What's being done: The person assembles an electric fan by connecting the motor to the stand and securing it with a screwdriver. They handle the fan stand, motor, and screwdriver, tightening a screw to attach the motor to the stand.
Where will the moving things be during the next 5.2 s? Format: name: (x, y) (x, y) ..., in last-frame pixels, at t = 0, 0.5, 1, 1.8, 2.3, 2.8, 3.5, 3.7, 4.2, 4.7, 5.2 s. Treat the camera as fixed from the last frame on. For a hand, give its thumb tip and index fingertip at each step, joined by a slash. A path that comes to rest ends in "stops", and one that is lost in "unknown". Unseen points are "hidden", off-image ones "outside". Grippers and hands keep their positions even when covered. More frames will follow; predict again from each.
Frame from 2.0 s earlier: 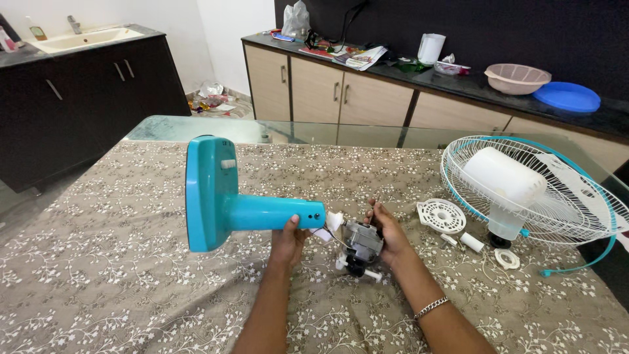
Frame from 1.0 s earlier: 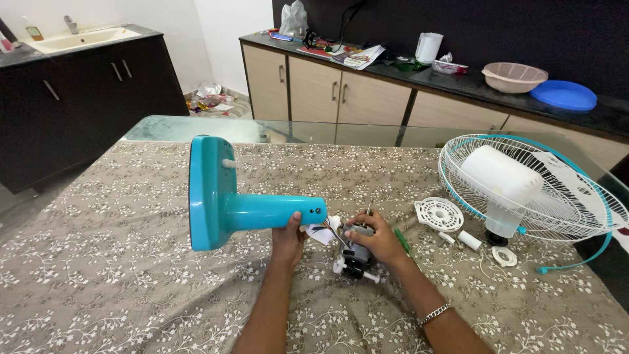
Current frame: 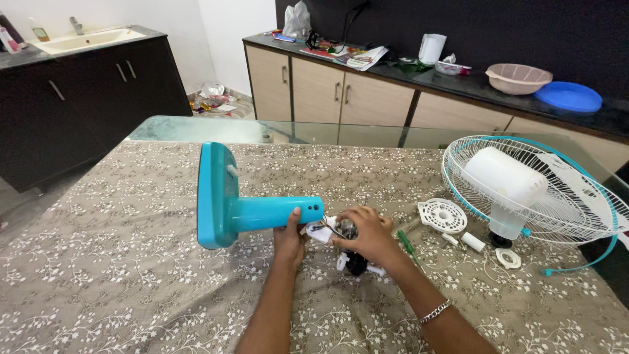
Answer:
teal fan stand: (241, 211) (241, 203) (244, 202) (246, 191) (262, 171) (258, 178) (261, 179) (260, 185) (259, 187) (256, 187) (258, 177)
metal fan motor: (355, 251) (352, 248) (357, 252) (357, 255) (359, 258) (362, 258) (365, 259) (366, 259) (367, 262) (361, 257) (363, 258)
left hand: (297, 210)/(289, 207) (290, 211)/(291, 206) (299, 212)/(295, 206) (293, 208)/(278, 199) (294, 213)/(278, 197) (294, 214)/(281, 198) (299, 211)/(288, 198) (296, 210)/(296, 204) (299, 212)/(297, 207) (298, 214)/(293, 204) (301, 212)/(290, 200)
right hand: (333, 246)/(338, 220) (341, 224)/(344, 219) (335, 224)/(339, 212) (331, 226)/(335, 214) (330, 228)/(330, 221) (334, 229)/(333, 222) (339, 226)/(340, 220) (338, 226)/(341, 220) (340, 235)/(334, 222) (333, 268)/(333, 226) (336, 267)/(333, 228)

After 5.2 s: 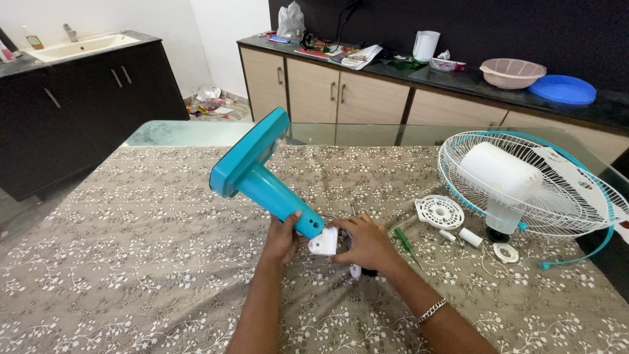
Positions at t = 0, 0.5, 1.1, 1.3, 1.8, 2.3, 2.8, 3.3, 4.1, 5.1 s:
teal fan stand: (255, 179) (265, 180) (246, 216) (245, 217) (251, 230) (244, 234) (248, 237) (246, 220) (245, 217) (245, 224)
metal fan motor: (363, 256) (362, 246) (365, 239) (365, 241) (370, 239) (366, 239) (369, 243) (368, 242) (366, 243) (362, 241)
left hand: (299, 212)/(288, 200) (310, 211)/(295, 200) (303, 225)/(297, 209) (302, 225)/(301, 219) (308, 227)/(308, 223) (307, 226)/(306, 220) (311, 231)/(308, 227) (311, 228)/(300, 215) (311, 224)/(308, 216) (308, 227)/(312, 218)
right hand: (336, 266)/(332, 227) (338, 247)/(341, 211) (376, 205)/(376, 209) (367, 208)/(366, 208) (362, 212)/(364, 200) (361, 212)/(364, 207) (364, 214)/(370, 209) (366, 213)/(375, 210) (362, 216)/(370, 218) (373, 215)/(373, 212)

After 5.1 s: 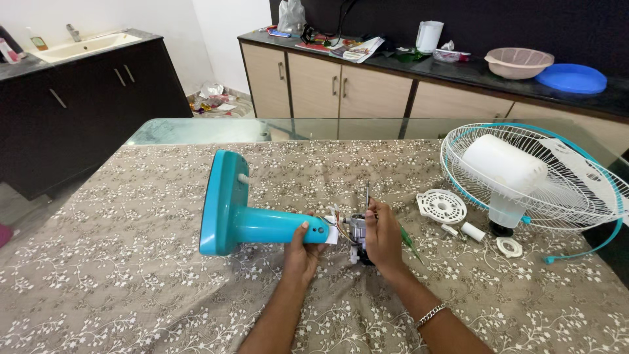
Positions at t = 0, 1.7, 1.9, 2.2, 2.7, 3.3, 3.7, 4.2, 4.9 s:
left hand: (306, 224)/(310, 216) (309, 234)/(311, 211) (310, 239)/(313, 214) (311, 236)/(314, 221) (309, 239)/(308, 217) (305, 245)/(315, 232) stops
right hand: (371, 212)/(371, 209) outside outside (485, 346)/outside outside (450, 215)/(453, 210) (447, 234)/(457, 230) (451, 236)/(454, 229) (479, 246)/(481, 243)

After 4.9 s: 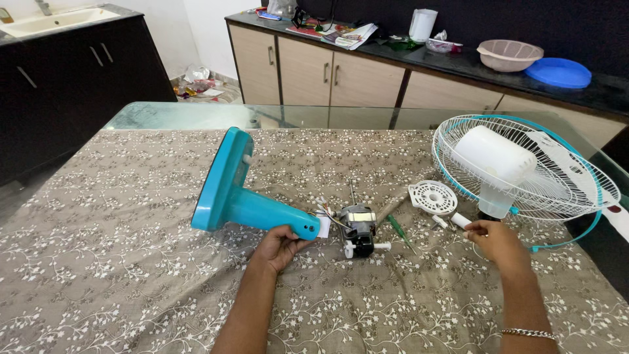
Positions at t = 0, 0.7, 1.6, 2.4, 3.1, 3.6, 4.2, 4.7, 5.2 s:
small metal bolt: hidden hidden (345, 220) (364, 210) (361, 214) stops
left hand: (294, 235)/(303, 223) (294, 234)/(304, 218) (315, 251)/(301, 258) (357, 211)/(359, 206) (354, 216)/(353, 214) stops
right hand: (466, 236)/(467, 233) (448, 222)/(455, 219) (358, 225)/(356, 218) (373, 216)/(373, 208) (385, 224)/(371, 213) (393, 227)/(373, 211) (387, 226)/(370, 212) (389, 224)/(370, 218) (376, 221)/(373, 216)

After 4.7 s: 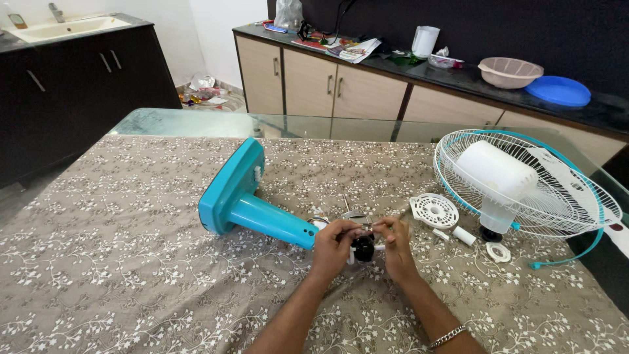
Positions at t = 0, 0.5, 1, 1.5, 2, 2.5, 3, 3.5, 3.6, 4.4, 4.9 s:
left hand: (355, 231)/(357, 227) (357, 230)/(359, 225) (365, 242)/(364, 233) (361, 240)/(360, 232) (359, 238)/(360, 231) (360, 241)/(358, 234) (358, 237)/(355, 231) (356, 235)/(355, 229) (357, 234)/(356, 229) (363, 250)/(356, 241) (364, 252)/(354, 231)
right hand: (391, 236)/(372, 229) (378, 232)/(375, 227) (372, 237)/(370, 233) (371, 244)/(370, 237) (377, 243)/(380, 235) (375, 257)/(375, 230) (373, 256)/(372, 235) (371, 243)/(372, 230) stops

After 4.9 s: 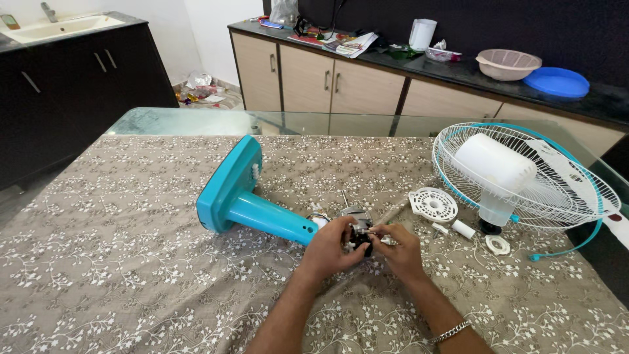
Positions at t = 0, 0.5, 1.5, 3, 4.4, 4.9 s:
small metal bolt: (366, 232) (365, 231) (363, 232) (361, 233) (307, 254) (311, 247)
left hand: (362, 248)/(352, 226) (366, 244)/(353, 241) (359, 241)/(354, 228) (340, 221)/(337, 224) (297, 223)/(294, 225) (304, 231)/(303, 227)
right hand: (372, 238)/(373, 228) (373, 237)/(372, 228) (373, 238)/(373, 228) (370, 240)/(371, 231) (314, 264)/(306, 263) (312, 253)/(304, 252)

